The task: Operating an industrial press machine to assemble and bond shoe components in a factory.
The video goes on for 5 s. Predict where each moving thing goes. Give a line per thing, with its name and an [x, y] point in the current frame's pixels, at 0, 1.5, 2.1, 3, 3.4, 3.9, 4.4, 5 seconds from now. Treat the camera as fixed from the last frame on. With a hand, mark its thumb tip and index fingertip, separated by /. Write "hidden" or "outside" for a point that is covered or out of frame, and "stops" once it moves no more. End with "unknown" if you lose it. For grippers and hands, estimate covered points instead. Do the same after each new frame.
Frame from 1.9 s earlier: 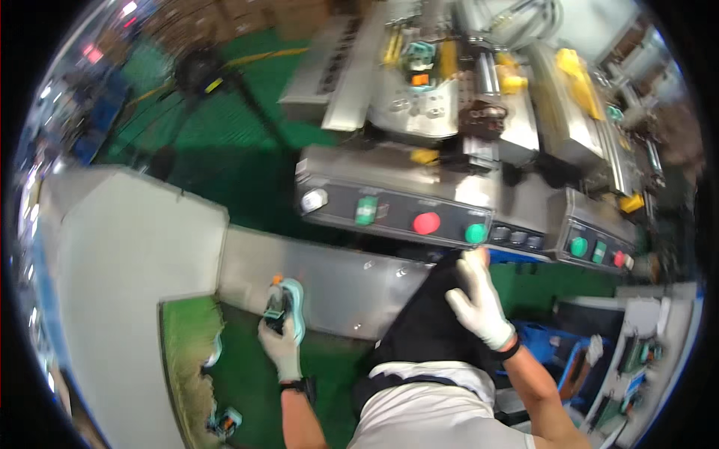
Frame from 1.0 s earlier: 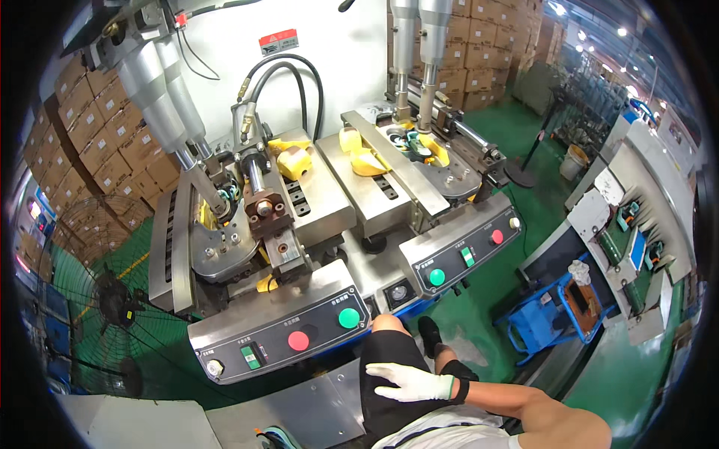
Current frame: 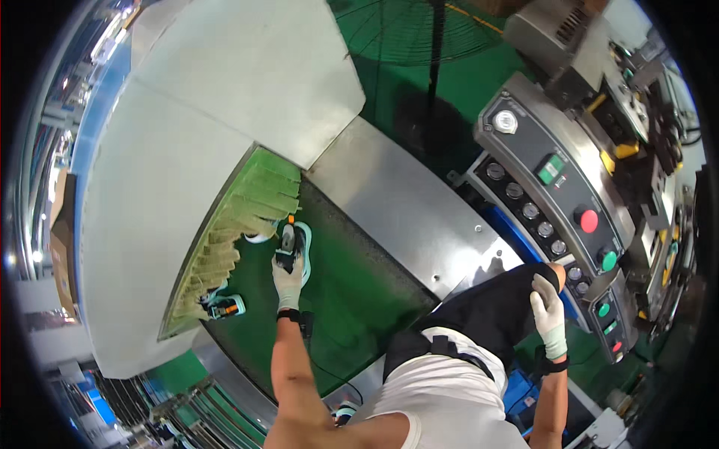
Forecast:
turquoise and black sneaker: [293, 247] [334, 269] hidden hidden hidden hidden hidden hidden
turquoise and black sneaker: [680, 265] [680, 265] [680, 265] [668, 242] hidden [543, 311] [542, 303] [544, 318]
turquoise and black sneaker: [227, 306] [460, 302] [611, 380] [594, 387] [601, 390] [678, 272] [662, 255] [676, 266]
left hand: [304, 258]/[285, 251] [399, 281]/[400, 275] [584, 378]/[593, 374] [674, 229]/[675, 230] unknown
right hand: [535, 298]/[539, 279] [475, 330]/[487, 288] [559, 371]/[580, 354] [572, 392]/[571, 375] [583, 390]/[586, 379] [678, 272]/[675, 275] [664, 245]/[665, 253] [587, 298]/[613, 290]

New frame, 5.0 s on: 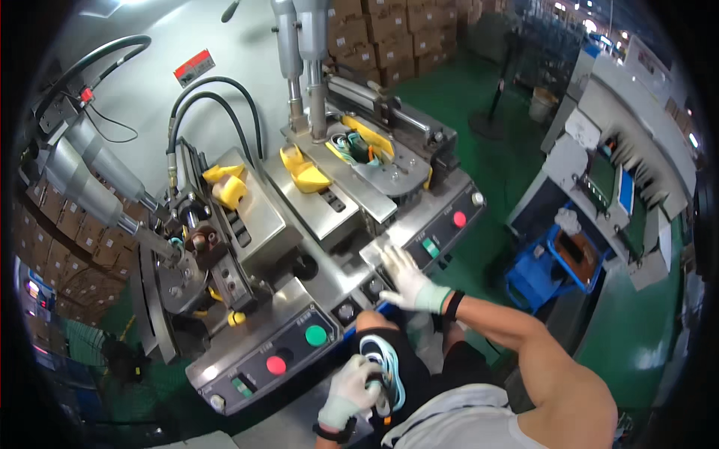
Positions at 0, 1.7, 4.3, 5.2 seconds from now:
turquoise and black sneaker: hidden outside [194, 285] [195, 291]
turquoise and black sneaker: [172, 247] [172, 247] outside [299, 448]
left hand: [374, 381]/[379, 370] outside outside outside/[303, 448]
right hand: [383, 297]/[379, 258] [534, 296]/[537, 287] [189, 272]/[191, 270] [228, 368]/[207, 330]

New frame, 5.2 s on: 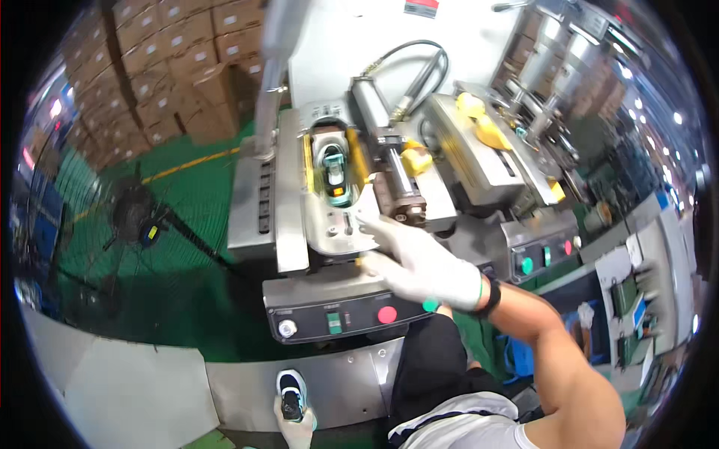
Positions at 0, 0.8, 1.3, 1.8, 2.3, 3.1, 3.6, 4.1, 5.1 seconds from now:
turquoise and black sneaker: [292, 396] [504, 320] [631, 289] hidden hidden hidden hidden hidden hidden
turquoise and black sneaker: hidden hidden hidden hidden hidden hidden hidden [553, 166] [497, 158]
turquoise and black sneaker: hidden hidden hidden hidden outside outside outside [462, 380] [567, 304]
left hand: [297, 409]/[282, 397] [507, 350]/[501, 328] [537, 371]/[539, 360] [417, 376]/[406, 379] outside outside [356, 446]/[344, 444] [421, 372]/[422, 369] [505, 149]/[505, 142]
right hand: [365, 263]/[362, 211] [486, 375]/[514, 339] [627, 288]/[627, 291] [615, 316]/[619, 315] [468, 347]/[461, 325] [466, 327]/[453, 311] [446, 381]/[431, 363] [454, 400]/[441, 364] [565, 323]/[540, 321]

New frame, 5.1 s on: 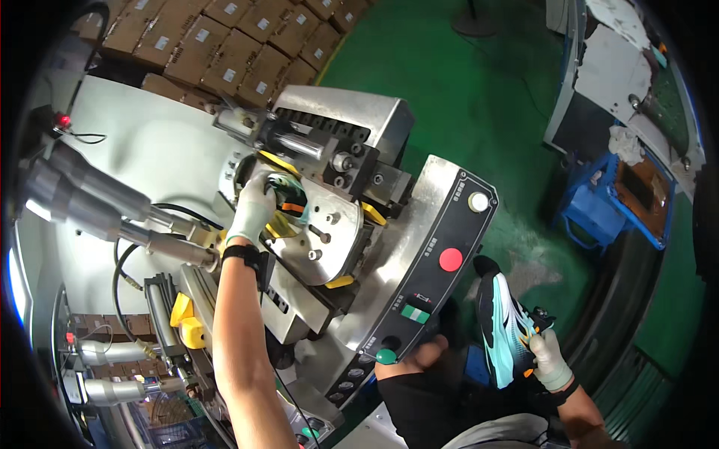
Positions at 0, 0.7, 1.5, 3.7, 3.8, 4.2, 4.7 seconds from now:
turquoise and black sneaker: [281, 193] [333, 438] [362, 435] hidden hidden hidden hidden
turquoise and black sneaker: [509, 330] [405, 408] [273, 209] hidden hidden hidden hidden
left hand: [266, 188]/[263, 172] [310, 436]/[314, 427] outside/[396, 440] outside outside outside outside
right hand: [533, 340]/[511, 316] [470, 341]/[471, 321] [288, 193]/[299, 169] [624, 232]/[626, 218] [566, 273]/[570, 259] [460, 368]/[447, 352] outside

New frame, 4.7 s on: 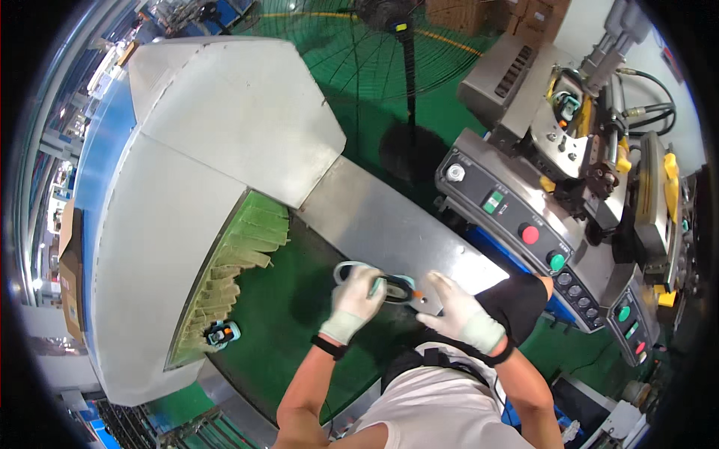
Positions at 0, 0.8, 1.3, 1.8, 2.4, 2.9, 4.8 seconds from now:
turquoise and black sneaker: [567, 108] [555, 115] [569, 97] [380, 217] [364, 220] [359, 231] [598, 448]
turquoise and black sneaker: [376, 285] [548, 318] [558, 311] [591, 173] [560, 121] [558, 87] [558, 87]
left hand: [381, 284]/[377, 274] [563, 106]/[550, 81] [565, 87]/[558, 67] [370, 223]/[357, 209] [366, 243]/[354, 222] [356, 247]/[349, 229] [518, 325]/[525, 314]
right hand: [420, 316]/[429, 276] [551, 341]/[554, 311] [555, 332]/[562, 305] [605, 182]/[597, 165] [552, 104]/[557, 109] [567, 114]/[580, 94] outside

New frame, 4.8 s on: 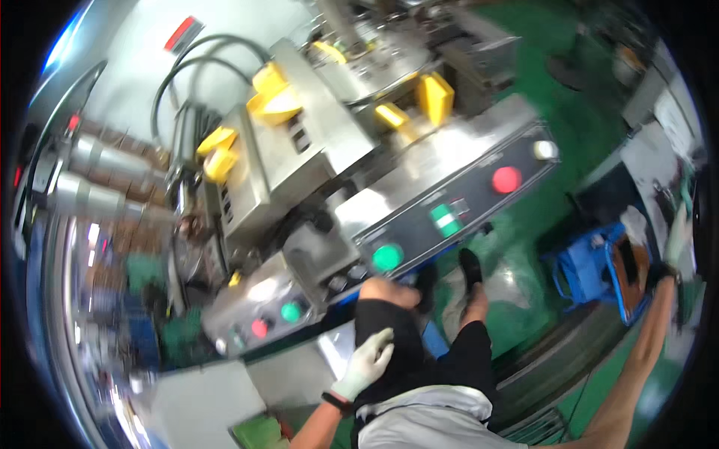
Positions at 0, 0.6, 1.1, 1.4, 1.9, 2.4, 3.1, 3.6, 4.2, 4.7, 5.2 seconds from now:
turquoise and black sneaker: [336, 66] [336, 66] [336, 66] [336, 66] [336, 66] [336, 66] [373, 85] [369, 71] [355, 370] [345, 348] [344, 361]
turquoise and black sneaker: hidden outside outside outside [308, 435] [287, 392] [520, 296] [509, 287] [396, 107] [382, 83] [330, 96]
left hand: [391, 346]/[390, 330] [340, 423]/[341, 422] outside outside [331, 431]/[327, 432] [314, 381]/[308, 376] [358, 78]/[354, 54] [338, 67]/[346, 50] [360, 375]/[369, 357] [360, 375]/[364, 357] [358, 369]/[360, 356]
right hand: [682, 209]/[688, 200] [395, 329]/[381, 305] [387, 313]/[373, 294] [394, 315]/[382, 295] [361, 357]/[349, 338] [323, 394]/[321, 374] [516, 325]/[504, 304] [507, 319]/[497, 293] [419, 116]/[430, 101] [372, 89]/[385, 84] [366, 257]/[364, 210]

